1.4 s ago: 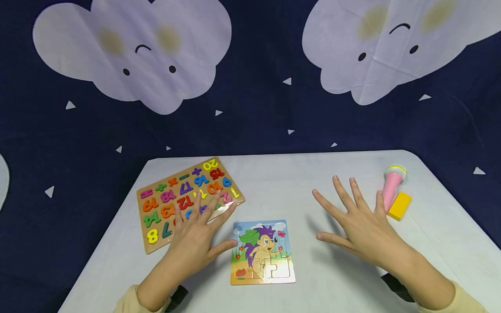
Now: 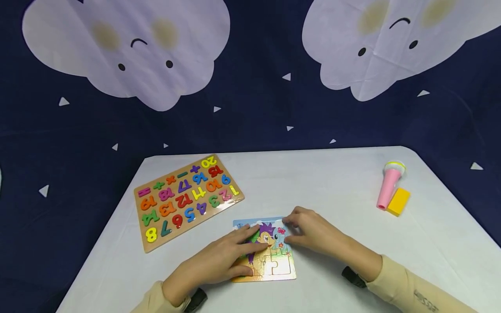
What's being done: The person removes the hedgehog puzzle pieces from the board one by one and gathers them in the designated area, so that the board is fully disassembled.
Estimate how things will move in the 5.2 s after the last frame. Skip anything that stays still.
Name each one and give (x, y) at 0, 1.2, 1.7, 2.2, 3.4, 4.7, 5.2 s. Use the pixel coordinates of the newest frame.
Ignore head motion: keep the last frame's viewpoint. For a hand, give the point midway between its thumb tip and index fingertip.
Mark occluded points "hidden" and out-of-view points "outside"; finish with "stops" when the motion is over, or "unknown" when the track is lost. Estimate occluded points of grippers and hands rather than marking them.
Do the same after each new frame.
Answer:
puzzle piece with pink butterfly: (279, 231) (279, 231) (278, 232) (278, 231) (278, 231) (297, 224) (333, 218)
right hand: (285, 232) (282, 232) (282, 232) (283, 231) (282, 232) (303, 224) (337, 219)

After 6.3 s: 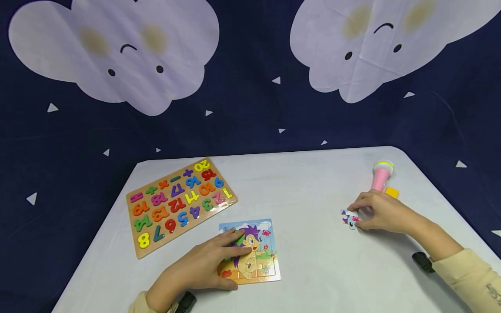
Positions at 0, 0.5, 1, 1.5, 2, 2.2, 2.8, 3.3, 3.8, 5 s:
puzzle piece with purple hedgehog spikes: (249, 230) (249, 230) (249, 230) (249, 230) (249, 230) (249, 230) (242, 234) (242, 233) (242, 234) (267, 217)
left hand: (247, 270) (247, 270) (246, 264) (235, 256) (236, 259) unknown
right hand: (354, 220) (354, 220) (336, 213) (287, 220) (260, 232) (256, 234) (251, 235) (251, 234) (250, 234) (275, 218)

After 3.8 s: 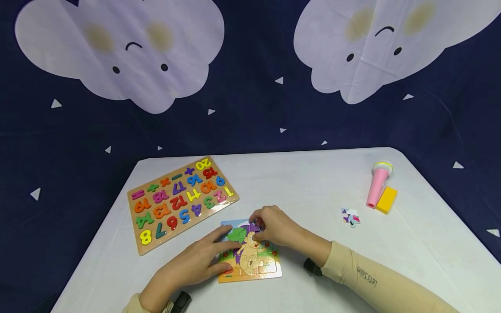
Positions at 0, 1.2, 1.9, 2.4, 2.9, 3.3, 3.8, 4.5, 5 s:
puzzle piece with purple hedgehog spikes: (247, 230) (271, 214) (287, 210) (301, 208) (316, 210) (321, 213) stops
right hand: (252, 232) (276, 216) (292, 212) (307, 210) (321, 213) (326, 216) (326, 217) (323, 212) (305, 203)

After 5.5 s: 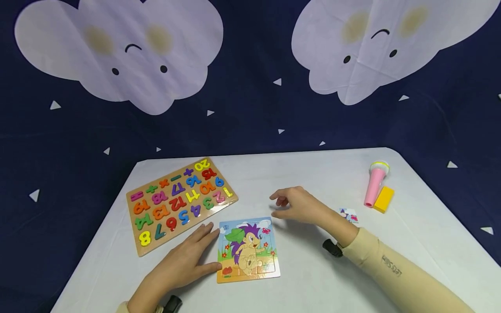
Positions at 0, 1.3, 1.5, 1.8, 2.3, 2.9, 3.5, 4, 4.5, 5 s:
puzzle piece with blue sky and green leaf: (229, 231) (229, 231) (229, 231) (229, 231) (229, 231) (229, 232) (229, 231) (229, 231) (230, 230) (243, 224)
right hand: (273, 208) (234, 230) (233, 232) (232, 234) (233, 235) (230, 237) (231, 236) (231, 235) (232, 235) (245, 225)

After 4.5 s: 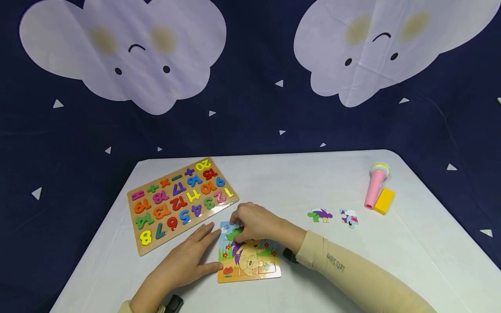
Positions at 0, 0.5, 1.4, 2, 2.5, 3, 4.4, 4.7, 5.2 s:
puzzle piece with blue sky and green leaf: (231, 230) (244, 224) (287, 210) (292, 211) stops
right hand: (233, 235) (245, 226) (289, 212) (294, 214) (294, 214) (290, 215) (262, 243) stops

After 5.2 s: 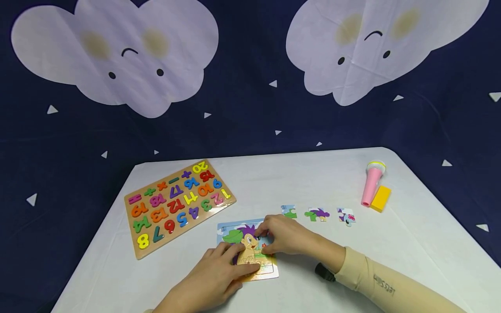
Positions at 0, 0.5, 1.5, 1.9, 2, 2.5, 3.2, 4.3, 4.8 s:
puzzle piece with hedgehog mouth and red flower: (261, 248) (260, 248) (260, 247) (260, 245) (263, 242) (282, 233) (321, 231) (351, 240) (352, 241)
right hand: (260, 246) (259, 248) (259, 250) (262, 245) (264, 243) (283, 236) (321, 233) (351, 243) (352, 245)

